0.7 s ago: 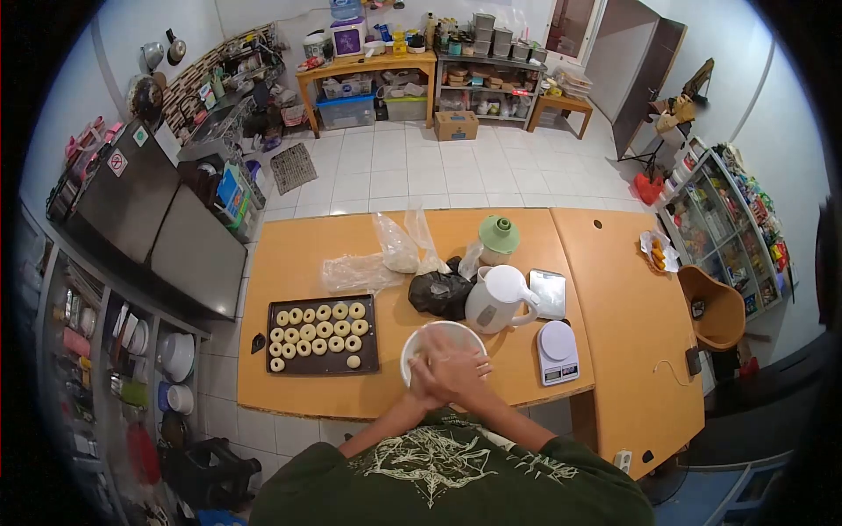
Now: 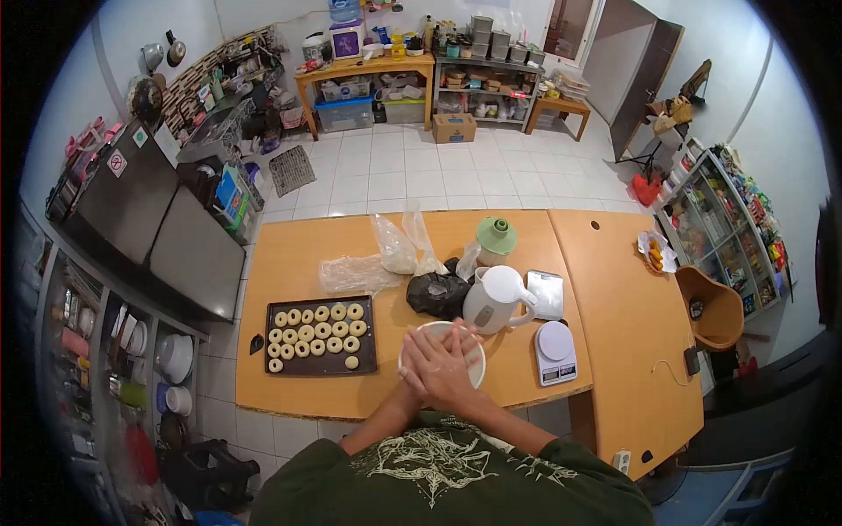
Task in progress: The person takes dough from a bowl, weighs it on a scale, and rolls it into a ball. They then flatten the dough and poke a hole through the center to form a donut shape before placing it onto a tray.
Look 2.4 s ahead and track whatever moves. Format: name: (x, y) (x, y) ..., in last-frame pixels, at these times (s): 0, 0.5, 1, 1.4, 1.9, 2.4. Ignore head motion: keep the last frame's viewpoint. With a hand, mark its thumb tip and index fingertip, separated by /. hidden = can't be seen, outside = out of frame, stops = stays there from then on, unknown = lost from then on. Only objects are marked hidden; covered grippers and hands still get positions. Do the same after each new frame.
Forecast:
left hand: (423, 326)/(458, 319) (420, 325)/(459, 319) (407, 311)/(447, 293) (395, 300)/(440, 287) (399, 304)/(445, 293) (397, 306)/(445, 293)
right hand: (408, 361)/(417, 333) (414, 350)/(428, 317) (408, 362)/(412, 328) (432, 367)/(434, 331) (422, 380)/(427, 340) (419, 379)/(423, 343)

